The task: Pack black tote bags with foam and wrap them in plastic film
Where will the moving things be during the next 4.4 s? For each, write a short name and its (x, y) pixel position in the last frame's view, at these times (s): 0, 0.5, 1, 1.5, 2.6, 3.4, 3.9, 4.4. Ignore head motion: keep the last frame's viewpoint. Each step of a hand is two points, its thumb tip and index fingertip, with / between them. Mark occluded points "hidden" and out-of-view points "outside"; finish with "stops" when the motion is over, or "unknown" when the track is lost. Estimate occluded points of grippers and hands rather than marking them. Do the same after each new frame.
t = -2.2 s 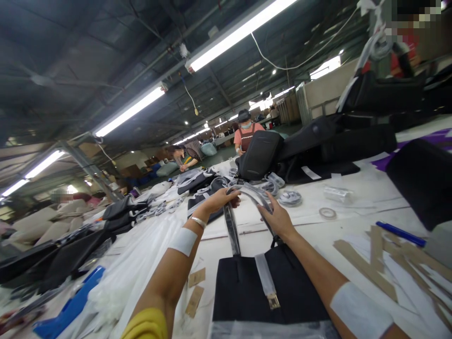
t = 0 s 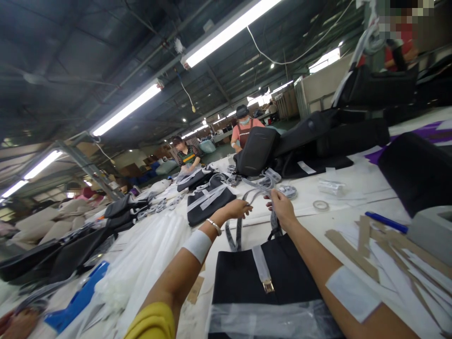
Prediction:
black tote bag: (267, 290) (266, 288) (267, 289) (267, 288) (267, 289) (272, 302) (286, 304) (281, 311)
left hand: (253, 209)/(250, 214) (254, 198)/(252, 199) (259, 193)/(264, 190) (255, 184)/(257, 179) (247, 185)/(248, 184) (236, 198)/(229, 182) (256, 252)/(255, 249) (264, 229)/(266, 233)
right hand: (271, 189)/(266, 193) (270, 191)/(269, 187) (272, 189)/(272, 184) (267, 191)/(265, 186) (262, 190)/(257, 189) (260, 201)/(262, 199) (260, 205)/(259, 202) (261, 205)/(261, 207)

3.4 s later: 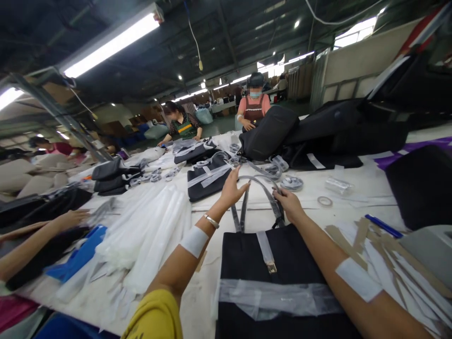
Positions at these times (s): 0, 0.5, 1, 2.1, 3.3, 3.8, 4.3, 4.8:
black tote bag: (274, 281) (281, 280) (276, 285) (270, 283) (267, 257) (267, 255) stops
coiled plastic-wrapped strap: (291, 184) (291, 184) (291, 184) (291, 184) (291, 184) (291, 184) (291, 185) (259, 162)
left hand: (250, 185)/(244, 168) (262, 238)/(259, 233) (271, 218)/(271, 221) (253, 201)/(253, 199) (254, 195)/(254, 195) (255, 189)/(256, 189) (255, 182)/(257, 182) (252, 176)/(253, 176)
right hand: (272, 191)/(271, 188) (266, 192)/(265, 189) (266, 193)/(265, 194) (266, 191)/(265, 190) (264, 191)/(263, 188) (267, 193)/(263, 189) (288, 193)/(285, 188) (261, 172)/(259, 165)

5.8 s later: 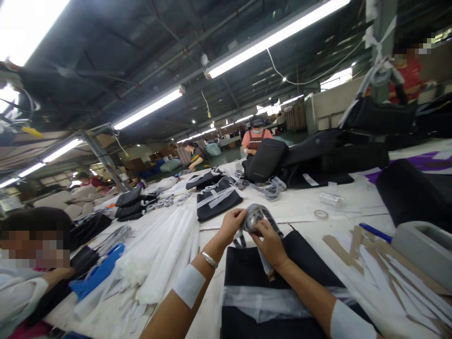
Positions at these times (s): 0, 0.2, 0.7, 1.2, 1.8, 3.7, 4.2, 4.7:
black tote bag: (275, 287) (274, 290) (284, 291) (283, 295) (286, 301) (251, 272) (263, 281) (278, 291)
coiled plastic-wrapped strap: (253, 218) (254, 218) (258, 225) (257, 228) (253, 229) (256, 233) (257, 231) (258, 230)
brown and white paper strip: hidden hidden hidden (351, 236) (267, 239) (245, 228) (251, 232) (257, 236)
left hand: (251, 209)/(251, 213) (254, 214)/(257, 217) (253, 224)/(254, 219) (252, 230)/(253, 223) (246, 227)/(252, 224) (257, 235)/(255, 227) unknown
right hand: (254, 233)/(252, 231) (255, 233)/(251, 231) (296, 223)/(288, 223) (359, 228)/(365, 234) (274, 244)/(276, 249) unknown

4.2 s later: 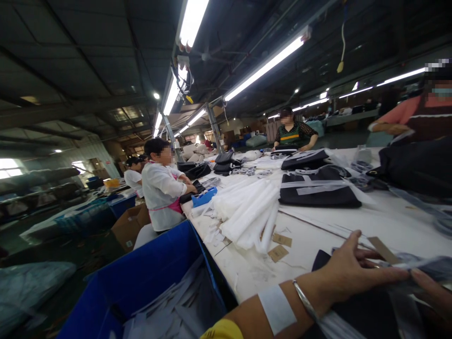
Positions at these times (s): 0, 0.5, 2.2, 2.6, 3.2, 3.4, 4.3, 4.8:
black tote bag: outside outside (378, 330) outside outside outside outside outside
coiled plastic-wrapped strap: (415, 270) (425, 270) (419, 268) (412, 268) (436, 268) (441, 267) (413, 263) (414, 265)
brown and white paper strip: (404, 261) (445, 280) (398, 265) (406, 266) outside outside outside outside

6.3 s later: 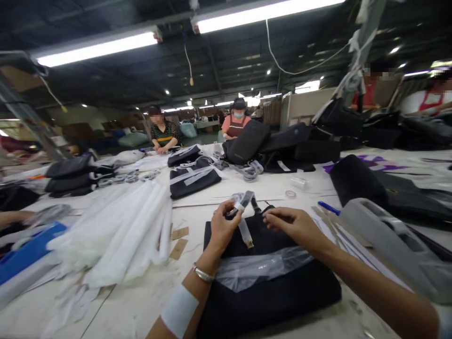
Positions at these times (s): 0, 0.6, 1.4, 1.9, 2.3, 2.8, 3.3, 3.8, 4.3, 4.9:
black tote bag: (265, 266) (258, 264) (259, 261) (258, 257) stops
coiled plastic-wrapped strap: (237, 204) (239, 204) (240, 204) (233, 194) stops
brown and white paper strip: (239, 207) (238, 207) (240, 207) (234, 189) stops
brown hang tag with string: (178, 249) (178, 249) (178, 249) (178, 249) (178, 249) (178, 249) (181, 240) (185, 231) (229, 203) (224, 203)
piece of clear tape: (263, 217) (240, 208) hidden hidden hidden hidden hidden hidden hidden hidden
left hand: (241, 211)/(235, 203) (240, 213)/(233, 203) (242, 212)/(235, 204) (220, 203)/(214, 194) (207, 198)/(206, 191) (171, 217)/(172, 213) (192, 249)/(191, 246) (196, 207)/(193, 206) (240, 186)/(235, 180) (233, 178)/(231, 173)
right hand: (267, 217)/(264, 217) (243, 210)/(243, 215) (245, 205)/(240, 202) (249, 195)/(250, 183) (232, 215)/(228, 216) (228, 216)/(222, 214) (230, 215)/(224, 214) (226, 213)/(222, 207) (233, 203)/(229, 202) (236, 200)/(233, 188)

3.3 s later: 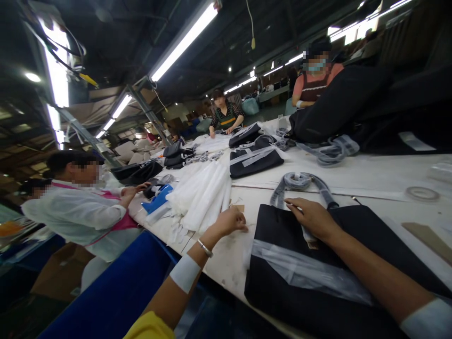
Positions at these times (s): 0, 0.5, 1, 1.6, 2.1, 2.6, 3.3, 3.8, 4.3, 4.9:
brown hang tag with string: (237, 216) (240, 209) (291, 191) (284, 191) (311, 179) (314, 180) (304, 196) (313, 205) (292, 200) (290, 198)
left hand: (246, 226)/(245, 223) (250, 190)/(247, 189) (305, 174)/(300, 166) (297, 163)/(295, 156) (302, 164)/(303, 161) (318, 163)/(320, 155) (311, 165)/(311, 155) (275, 190)/(274, 189) (276, 201)/(280, 197) (282, 200)/(280, 202)
right hand: (289, 205)/(283, 202) (283, 202)/(279, 195) (294, 193)/(288, 191) (299, 190)/(297, 174) (320, 176)/(308, 176) (315, 181)/(299, 180) (310, 186)/(302, 171) (306, 186)/(300, 188) (293, 198)/(290, 200) (288, 198)/(284, 197)

